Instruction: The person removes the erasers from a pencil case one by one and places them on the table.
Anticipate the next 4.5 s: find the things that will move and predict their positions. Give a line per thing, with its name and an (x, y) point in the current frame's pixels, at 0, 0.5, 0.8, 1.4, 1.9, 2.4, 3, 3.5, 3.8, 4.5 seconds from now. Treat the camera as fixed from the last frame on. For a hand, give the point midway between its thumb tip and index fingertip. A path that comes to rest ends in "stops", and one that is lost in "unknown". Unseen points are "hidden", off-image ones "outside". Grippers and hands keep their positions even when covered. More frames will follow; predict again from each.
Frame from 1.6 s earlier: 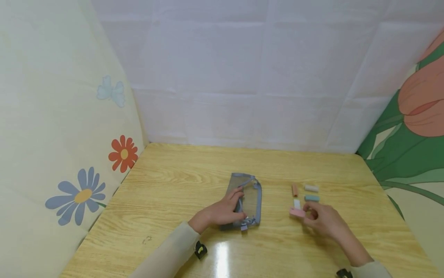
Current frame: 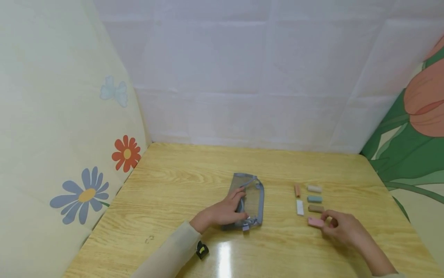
right hand: (315, 225) (315, 225) (315, 224) (302, 216) (294, 213) (283, 211) (265, 208) (249, 210) (247, 214) (246, 218)

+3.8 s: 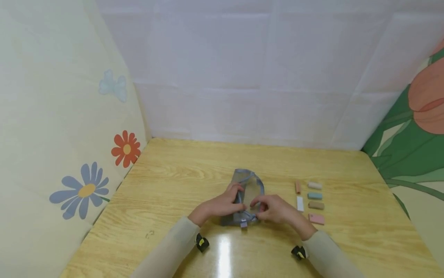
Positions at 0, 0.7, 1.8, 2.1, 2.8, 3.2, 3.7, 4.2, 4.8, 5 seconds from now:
white eraser: hidden hidden (250, 213) (253, 212) (257, 208) (261, 203) (266, 202) (274, 200) (288, 197) (294, 196)
right hand: (247, 211) (246, 215) (247, 215) (250, 213) (257, 207) (260, 204) (265, 203) (274, 201) (288, 199) (293, 199)

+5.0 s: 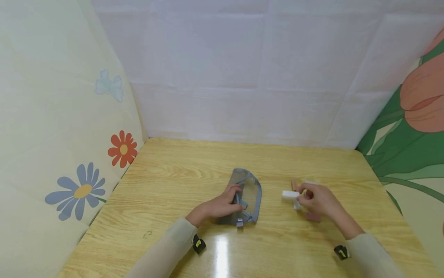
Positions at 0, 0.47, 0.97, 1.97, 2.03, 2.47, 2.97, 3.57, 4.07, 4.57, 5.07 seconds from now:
white eraser: (291, 195) (300, 192) (310, 191) (322, 188) (323, 188) (327, 188) (330, 188) stops
right hand: (290, 197) (300, 196) (311, 193) (323, 191) (323, 191) (327, 190) (330, 190) (330, 190) (331, 190) (329, 188) (329, 182)

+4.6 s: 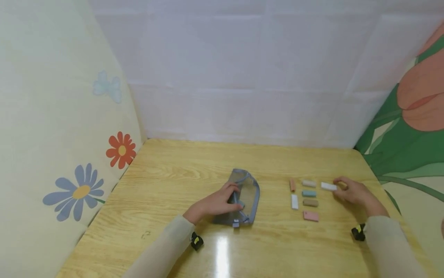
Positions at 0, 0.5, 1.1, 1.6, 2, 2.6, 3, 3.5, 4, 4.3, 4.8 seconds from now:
right hand: (328, 187) (327, 182) (325, 186) (321, 186) (317, 186) (309, 188) (304, 190) (299, 191) (294, 192) (292, 193) (289, 193)

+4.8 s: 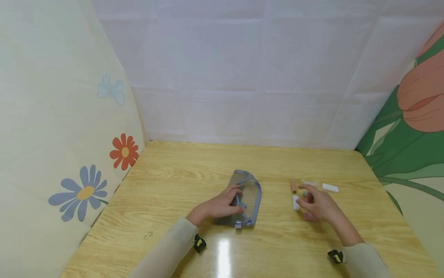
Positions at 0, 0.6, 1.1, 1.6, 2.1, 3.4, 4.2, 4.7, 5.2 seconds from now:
right hand: (290, 194) (284, 194) (279, 194) (273, 196) (269, 197) (258, 198) (252, 200) (248, 202) (243, 206)

